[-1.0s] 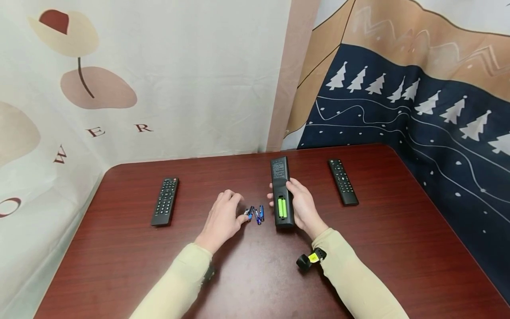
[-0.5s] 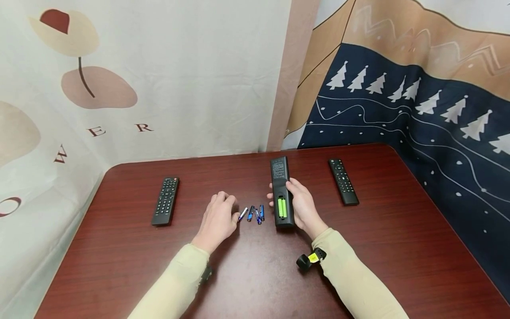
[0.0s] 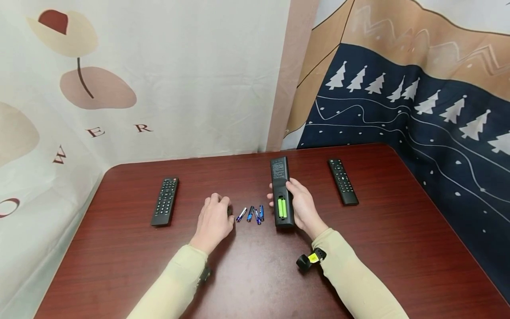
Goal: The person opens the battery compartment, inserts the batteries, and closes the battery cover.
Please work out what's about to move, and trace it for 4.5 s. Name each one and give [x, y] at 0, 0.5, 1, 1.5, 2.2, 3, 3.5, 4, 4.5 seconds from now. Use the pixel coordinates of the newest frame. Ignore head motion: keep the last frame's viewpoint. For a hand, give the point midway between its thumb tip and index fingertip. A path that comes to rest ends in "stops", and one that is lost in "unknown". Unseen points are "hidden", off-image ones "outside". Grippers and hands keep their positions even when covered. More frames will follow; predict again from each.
black battery cover of the long remote: [230, 210] [231, 210] [233, 209] [241, 207] [250, 206] [258, 204] [263, 204] [267, 204] [271, 205]
left hand: [224, 213] [222, 213] [228, 207] [237, 205] [247, 203] [257, 200] [261, 199] [266, 201] [269, 202]
right hand: [277, 179] [277, 179] [276, 179] [274, 179] [272, 180] [269, 182] stops

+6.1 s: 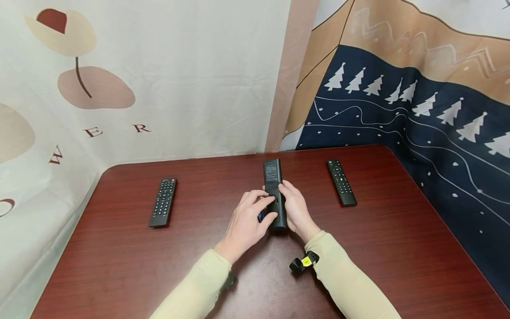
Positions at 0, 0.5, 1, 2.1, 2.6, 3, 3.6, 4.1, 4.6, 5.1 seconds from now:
long black remote with white buttons: [276, 196] [277, 195] [273, 193] [271, 192] [274, 193] [278, 194] [284, 192] [296, 192] [302, 190] [306, 192]
left hand: [269, 206] [270, 207] [270, 208] [258, 205] [245, 202] [236, 201] [214, 202] [199, 202] [186, 201] [174, 200]
right hand: [268, 182] [270, 182] [269, 182] [273, 181] [275, 181] [277, 183] [283, 184] [290, 182] [296, 181] [298, 181]

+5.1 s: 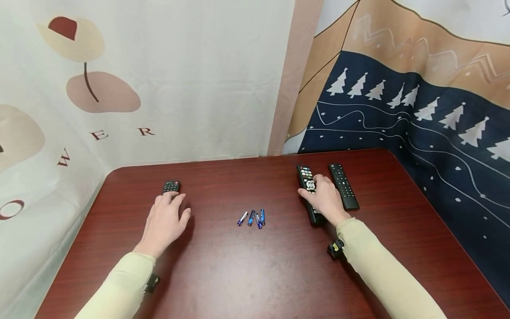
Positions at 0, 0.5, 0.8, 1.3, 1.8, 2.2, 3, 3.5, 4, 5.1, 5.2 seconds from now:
short black remote with dark buttons: [170, 191] [170, 191] [170, 191] [172, 196] [174, 195] [174, 194] [184, 193] [195, 193] [207, 195] [226, 195] [229, 195]
left hand: [177, 202] [169, 201] [167, 200] [165, 199] [163, 201] [162, 200] [171, 196] [182, 194] [192, 192] [211, 194] [213, 194]
right hand: [300, 185] [304, 185] [305, 185] [306, 185] [307, 184] [306, 183] [300, 183] [295, 183] [288, 185] [277, 187] [275, 188]

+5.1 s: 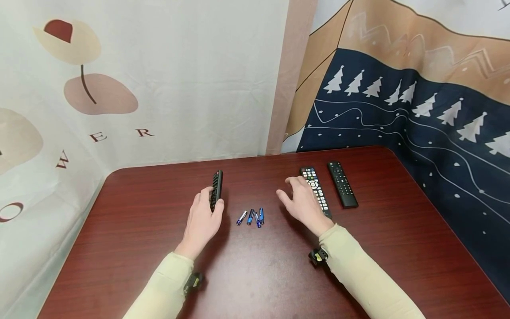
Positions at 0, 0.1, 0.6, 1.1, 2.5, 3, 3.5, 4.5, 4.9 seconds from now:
short black remote with dark buttons: [216, 193] [218, 193] [227, 194] [236, 196] [244, 199] [240, 198] [243, 198] [248, 202] [247, 201]
left hand: [210, 194] [212, 194] [219, 196] [228, 196] [235, 195] [232, 193] [235, 193] stops
right hand: [275, 186] [273, 187] [266, 192] [259, 195] [241, 204] stops

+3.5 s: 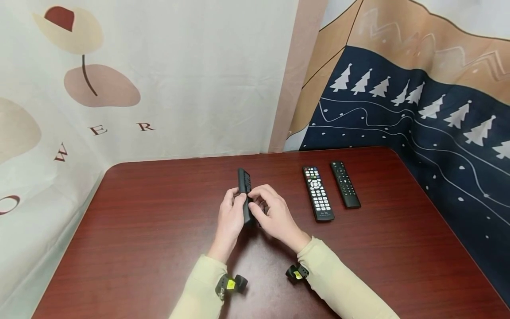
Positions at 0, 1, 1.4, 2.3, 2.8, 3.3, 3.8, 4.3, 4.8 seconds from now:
black battery cover of the short remote: hidden hidden hidden [254, 211] [259, 211] [266, 209] [274, 208] [280, 210] [283, 212]
left hand: [237, 192] [243, 194] [241, 193] [238, 193] [236, 193] [233, 193] [230, 192] stops
right hand: [243, 201] [245, 204] [243, 203] [247, 200] [251, 199] [258, 199] [265, 199] [271, 200] [276, 204]

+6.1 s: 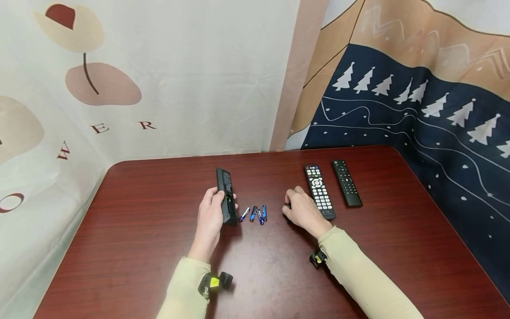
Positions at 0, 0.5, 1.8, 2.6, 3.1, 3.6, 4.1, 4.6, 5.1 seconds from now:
blue battery: [265, 213] [265, 213] [265, 214] [264, 214] [265, 213] [263, 213] [259, 213] [255, 213] [250, 213]
right hand: [280, 207] [276, 204] [258, 214] [256, 215] [257, 214] [255, 214] [251, 213] [247, 214] [243, 215]

